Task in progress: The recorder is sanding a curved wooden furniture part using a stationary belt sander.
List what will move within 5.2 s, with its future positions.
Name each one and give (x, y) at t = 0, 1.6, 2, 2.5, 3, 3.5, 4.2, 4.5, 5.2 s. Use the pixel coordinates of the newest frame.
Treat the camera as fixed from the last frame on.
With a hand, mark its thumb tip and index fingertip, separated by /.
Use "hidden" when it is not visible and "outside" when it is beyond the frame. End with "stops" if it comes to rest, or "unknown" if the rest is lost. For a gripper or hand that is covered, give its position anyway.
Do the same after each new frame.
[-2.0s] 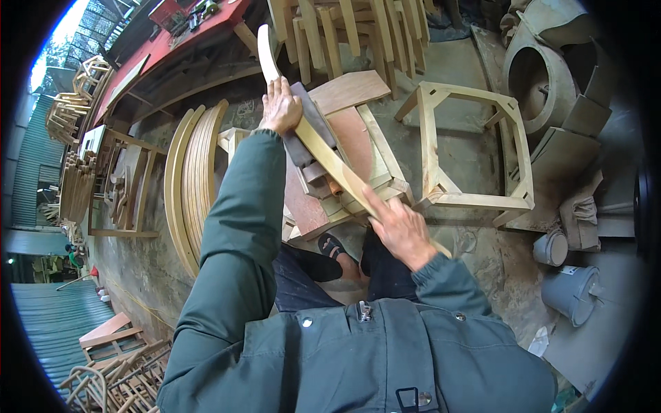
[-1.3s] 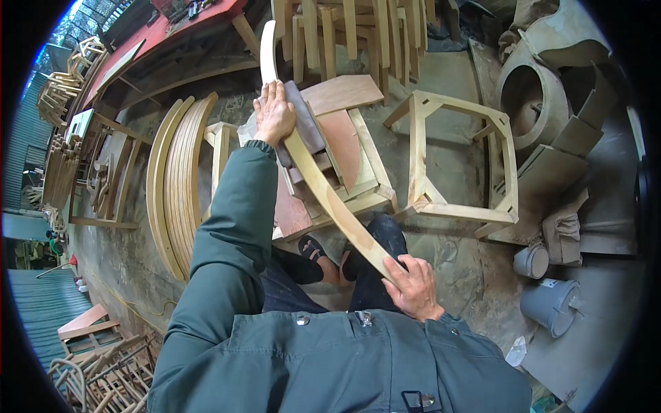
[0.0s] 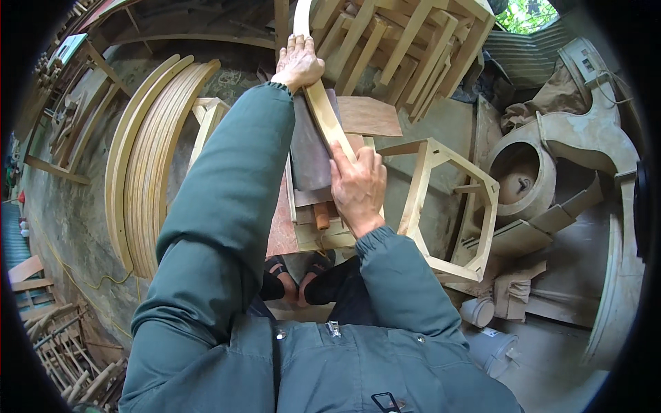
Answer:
curved wooden rail: (315, 95) (293, 70) (281, 55) (284, 70) (312, 156) (337, 215) (337, 195) (359, 244) (325, 155)
left hand: (316, 58)/(307, 35) (315, 71)/(299, 49) (254, 121)/(230, 103) (247, 203)/(226, 186) (341, 148)/(330, 114) (349, 194)/(341, 159) (350, 173)/(338, 141) (378, 238)/(365, 204) (314, 96)/(303, 70)
right hand: (336, 165)/(336, 143) (327, 169)/(322, 146) (313, 116)/(312, 95) (325, 149)/(322, 127) (356, 275)/(352, 256) (396, 317)/(408, 300) (397, 304)/(398, 281) (415, 344)/(416, 330) (386, 269)/(385, 241)

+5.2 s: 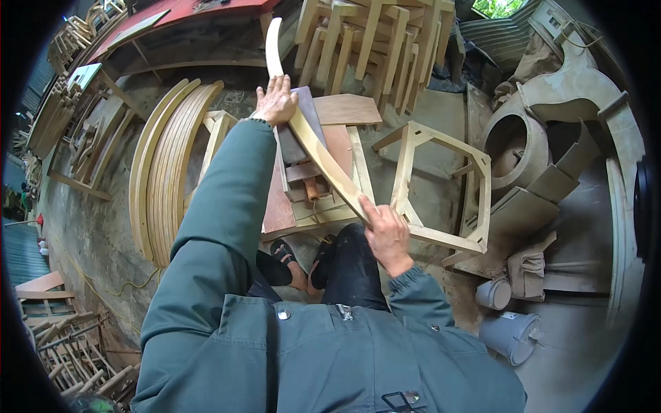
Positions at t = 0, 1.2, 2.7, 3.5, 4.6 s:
curved wooden rail: (306, 136) (305, 143) (317, 132) (374, 211) (372, 205)
left hand: (295, 95)/(285, 77) (312, 124)/(297, 101) (307, 175)/(290, 148) (349, 161)/(324, 130) (354, 164)/(322, 133)
right hand: (371, 230)/(363, 200) (349, 221)/(349, 189) (361, 251)/(357, 250) (420, 376)/(418, 371) (405, 360)/(414, 349)

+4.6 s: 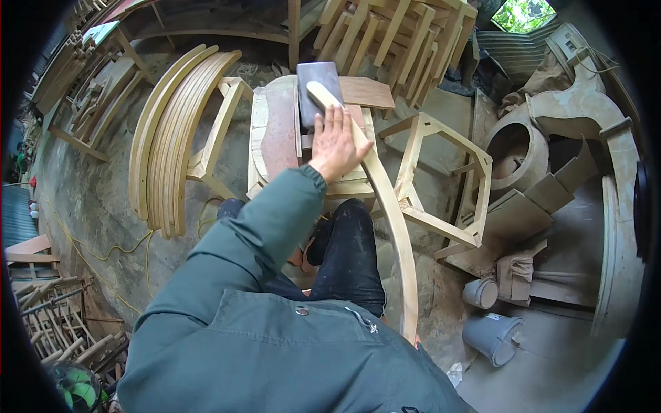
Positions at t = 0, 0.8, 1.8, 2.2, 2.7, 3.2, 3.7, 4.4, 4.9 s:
curved wooden rail: (380, 181) (369, 153) (327, 93) (335, 116) (338, 122) (320, 88) (305, 66) (279, 50) (251, 48)
left hand: (369, 138)/(341, 105) (353, 106)/(325, 79) (283, 42)/(263, 30) (319, 84)/(292, 59) (340, 106)/(310, 73) (313, 66)/(285, 46) (301, 45)/(274, 31) (278, 34)/(274, 42) (253, 35)/(252, 44)
right hand: (395, 342)/(404, 332) (400, 312)/(418, 289) (354, 176)/(370, 149) (365, 225)/(381, 195) (371, 245)/(389, 212) (372, 233)/(390, 207) (352, 170)/(365, 143) (321, 103)/(329, 83) (302, 88)/(309, 71)

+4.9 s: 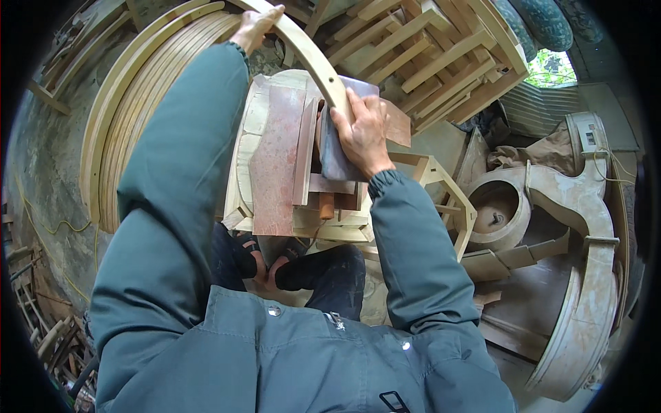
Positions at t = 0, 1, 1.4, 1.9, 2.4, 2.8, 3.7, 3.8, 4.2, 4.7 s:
curved wooden rail: (284, 27) (299, 21) (348, 71) (368, 186) (358, 150) (339, 82) (280, 20) (264, 8) (295, 61) (357, 176)
left hand: (290, 9)/(283, 19) (307, 8)/(292, 15) (361, 76)/(310, 37) (386, 218)/(363, 156) (370, 239)/(354, 195) (313, 94)/(285, 75) outside outside outside (367, 133)/(346, 80)
right hand: (338, 115)/(354, 92) (346, 110)/(362, 91) (372, 219)/(397, 194) (374, 337)/(396, 320) (397, 308)/(400, 283) (384, 226)/(386, 196) (296, 123)/(302, 94) (323, 117)/(330, 92) (363, 216)/(371, 197) (381, 324)/(392, 311)

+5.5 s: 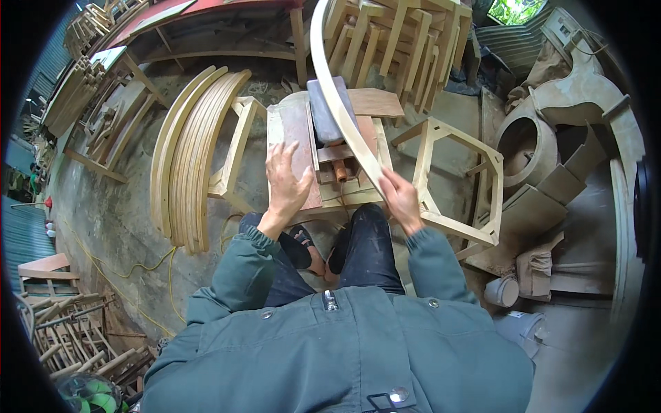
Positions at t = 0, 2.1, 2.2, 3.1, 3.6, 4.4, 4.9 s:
curved wooden rail: (333, 100) (367, 176) (365, 172) (375, 152) (350, 119) (359, 217) (347, 169)
left hand: (308, 169)/(294, 142) (371, 162)/(371, 166) (370, 163)/(369, 166) (342, 202)/(343, 196) (345, 209)/(344, 201) (354, 153)/(339, 127) (331, 93)/(321, 73)
right hand: (383, 182)/(384, 170) (410, 292)/(422, 268) (405, 283)/(417, 259) (418, 286)/(408, 287) (385, 222)/(389, 208) (440, 334)/(433, 319) (432, 291)/(423, 267)

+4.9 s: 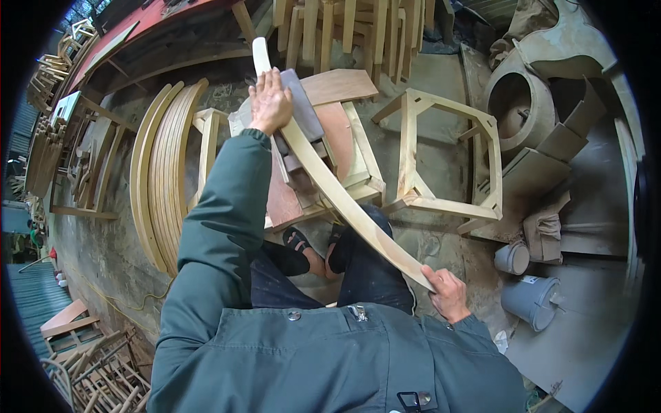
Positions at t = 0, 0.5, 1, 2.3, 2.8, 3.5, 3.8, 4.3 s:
curved wooden rail: (320, 176) (289, 124) (342, 211) (308, 142) (351, 237) (320, 147) (358, 203) (370, 216)
left hand: (288, 89)/(274, 70) (259, 54)/(250, 42) (319, 148)/(300, 122) (284, 85)/(268, 66) (336, 185)/(313, 156) (290, 86)/(280, 67) (334, 146)/(315, 122) (335, 143)/(314, 118)
right hand: (435, 289)/(422, 268) (395, 229)/(382, 201) (448, 327)/(449, 310) (415, 249)/(408, 220) (452, 346)/(455, 327) (438, 284)/(429, 232) (490, 367)/(497, 335) (480, 386)/(492, 345)

